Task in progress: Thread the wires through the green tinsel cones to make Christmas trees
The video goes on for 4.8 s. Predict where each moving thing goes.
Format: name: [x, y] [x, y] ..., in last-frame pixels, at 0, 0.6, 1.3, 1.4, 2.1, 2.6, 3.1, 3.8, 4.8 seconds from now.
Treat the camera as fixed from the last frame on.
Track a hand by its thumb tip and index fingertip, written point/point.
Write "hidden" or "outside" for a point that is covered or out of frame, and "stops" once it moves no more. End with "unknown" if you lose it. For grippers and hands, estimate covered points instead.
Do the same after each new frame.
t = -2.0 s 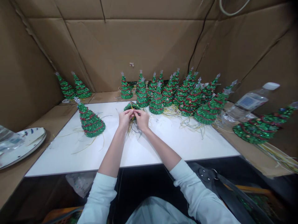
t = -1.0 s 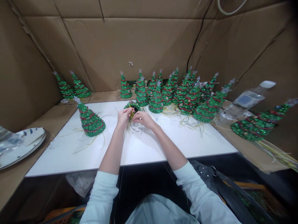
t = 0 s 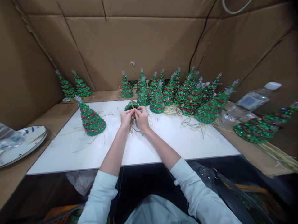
right hand: [136, 111]/[132, 111] [138, 113]/[134, 112] [136, 115]/[133, 116] [137, 112]/[135, 111] [137, 113]/[134, 112] [137, 113]/[135, 113] [132, 125]/[129, 125] [137, 110]/[137, 109] [138, 115]/[133, 112]

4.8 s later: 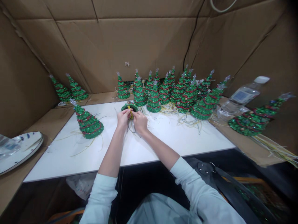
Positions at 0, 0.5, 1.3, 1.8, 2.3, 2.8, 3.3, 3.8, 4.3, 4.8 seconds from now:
right hand: [134, 115]/[130, 112] [133, 115]/[130, 113] [131, 109]/[132, 108] [132, 106]/[130, 108] [132, 107]/[130, 111] [128, 128]/[127, 129] [133, 114]/[132, 114] [133, 109]/[133, 110] stops

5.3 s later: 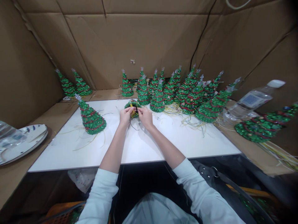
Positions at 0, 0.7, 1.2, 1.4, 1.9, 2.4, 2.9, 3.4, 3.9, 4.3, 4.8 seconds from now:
left hand: [135, 108]/[135, 108] [136, 108]/[136, 108] [136, 109]/[137, 108] [136, 109]/[138, 111] [139, 111]/[141, 110] [133, 107]/[134, 108] stops
right hand: [138, 110]/[135, 109] [139, 114]/[135, 111] [137, 111]/[136, 109] [134, 107]/[134, 107] [137, 107]/[135, 108] [140, 118]/[141, 118] [139, 120]/[136, 118] [135, 111]/[135, 110] stops

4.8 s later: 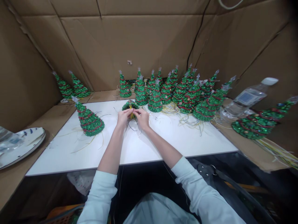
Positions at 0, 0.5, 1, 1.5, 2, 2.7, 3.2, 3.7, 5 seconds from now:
right hand: [134, 110]/[132, 112] [141, 118]/[136, 119] [135, 112]/[133, 110] [136, 113]/[133, 114] [135, 113]/[132, 114] [135, 112]/[133, 114] [134, 111]/[129, 112] [136, 111]/[140, 114] [139, 110]/[134, 107]

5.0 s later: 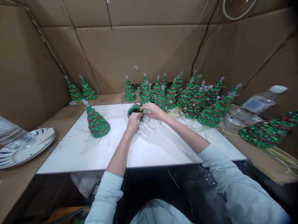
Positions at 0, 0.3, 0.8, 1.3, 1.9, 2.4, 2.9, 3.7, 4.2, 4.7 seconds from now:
right hand: [145, 114]/[140, 111] [144, 112]/[141, 113] [143, 112]/[142, 114] [144, 113]/[144, 110] [146, 115]/[142, 111] [146, 115]/[142, 111] [145, 115]/[142, 111] [145, 115]/[142, 112] [144, 115]/[142, 114] [145, 113]/[144, 105]

